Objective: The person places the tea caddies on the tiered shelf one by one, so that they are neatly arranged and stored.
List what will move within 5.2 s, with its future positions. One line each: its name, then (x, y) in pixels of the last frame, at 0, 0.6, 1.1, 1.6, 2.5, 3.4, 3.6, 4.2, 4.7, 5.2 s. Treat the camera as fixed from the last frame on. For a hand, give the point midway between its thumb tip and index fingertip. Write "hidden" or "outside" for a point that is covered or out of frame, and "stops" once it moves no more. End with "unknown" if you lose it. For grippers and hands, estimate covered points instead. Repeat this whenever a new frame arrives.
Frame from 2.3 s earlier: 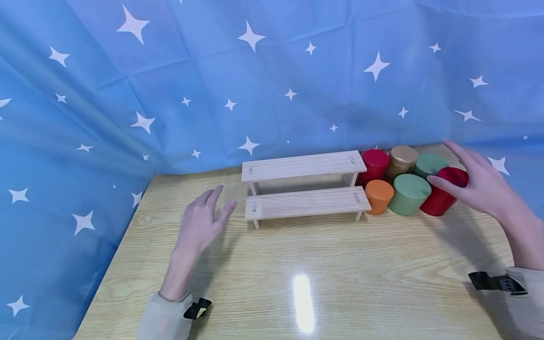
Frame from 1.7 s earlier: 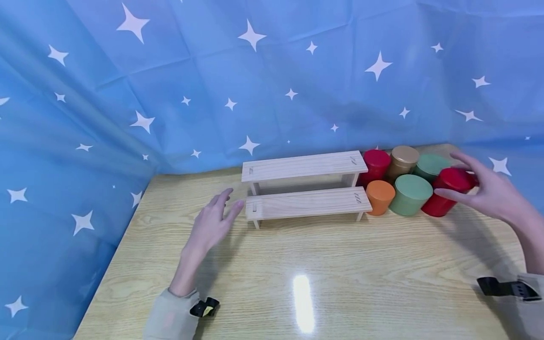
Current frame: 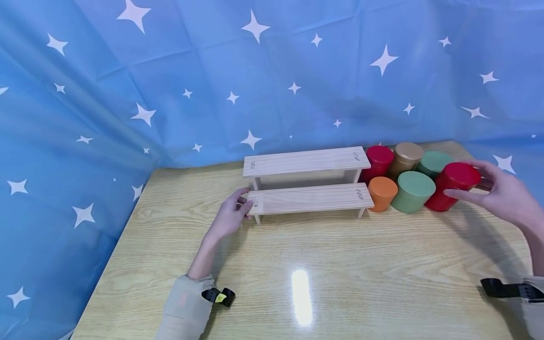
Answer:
tall red tea caddy: (452, 186) (470, 165) (461, 158) (428, 161) (350, 169) (295, 183) (287, 185) (272, 186) stops
right hand: (463, 176) (487, 154) (478, 149) (443, 154) (359, 162) (300, 174) (290, 177) (274, 178) (272, 177) (277, 174)

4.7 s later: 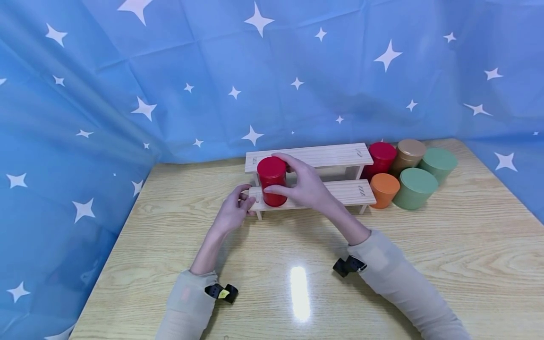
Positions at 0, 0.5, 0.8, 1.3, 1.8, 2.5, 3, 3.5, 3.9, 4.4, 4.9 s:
right hand: (274, 173) (280, 170) (288, 165) (311, 160) (337, 160) (375, 162) (405, 165) (423, 174) (425, 180) (422, 182) (428, 177)

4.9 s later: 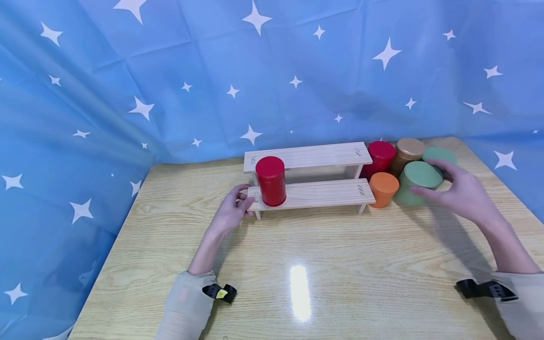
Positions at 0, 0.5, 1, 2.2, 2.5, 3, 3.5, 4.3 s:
wide green tea caddy: (417, 183) (428, 173) (419, 169) (352, 179) (336, 182) (321, 184) (312, 186) (309, 185)
right hand: (428, 176) (437, 166) (427, 164) (360, 172) (344, 175) (327, 178) (317, 181) (315, 179)

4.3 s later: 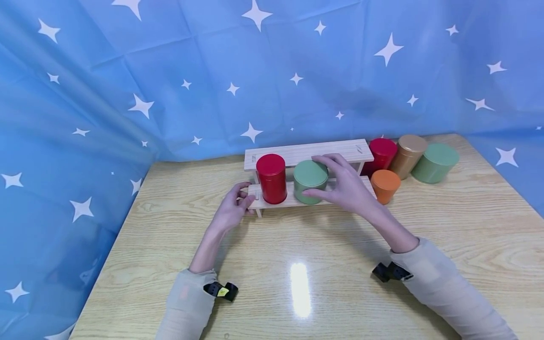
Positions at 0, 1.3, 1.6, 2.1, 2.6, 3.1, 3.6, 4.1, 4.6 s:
small orange tea caddy: (385, 186) (385, 186) (385, 186) (385, 186) (384, 186) (385, 187) (388, 188) (399, 175) (388, 172)
right hand: (316, 176) (368, 167) (380, 169) (392, 177) (391, 182) (391, 183) (396, 182) (409, 170) (399, 168)

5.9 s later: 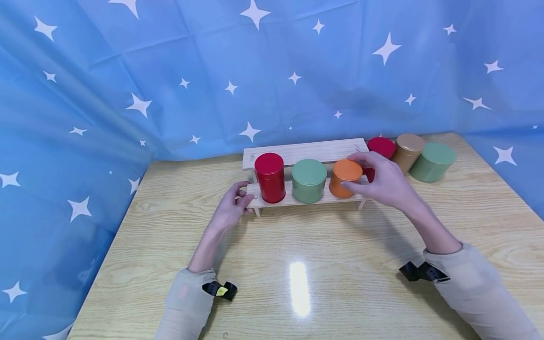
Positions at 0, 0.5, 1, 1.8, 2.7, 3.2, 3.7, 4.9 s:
wide green tea caddy: (433, 161) (433, 161) (433, 161) (433, 161) (433, 161) (433, 161) (435, 162) (450, 151)
right hand: (352, 174) (355, 171) (374, 159) (433, 144) (459, 148) (455, 149) (439, 155) (460, 143)

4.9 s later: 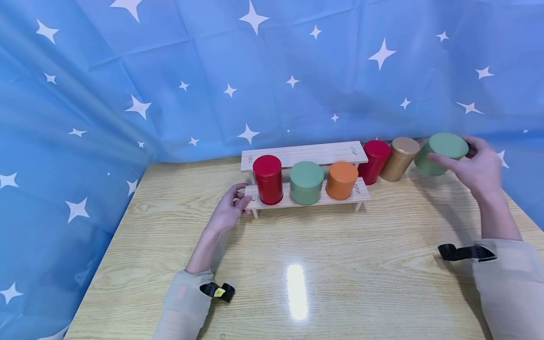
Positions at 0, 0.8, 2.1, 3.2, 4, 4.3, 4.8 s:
wide green tea caddy: (441, 154) (444, 137) (347, 132) (284, 137) (267, 140) stops
right hand: (453, 146) (458, 127) (357, 123) (292, 128) (274, 132) stops

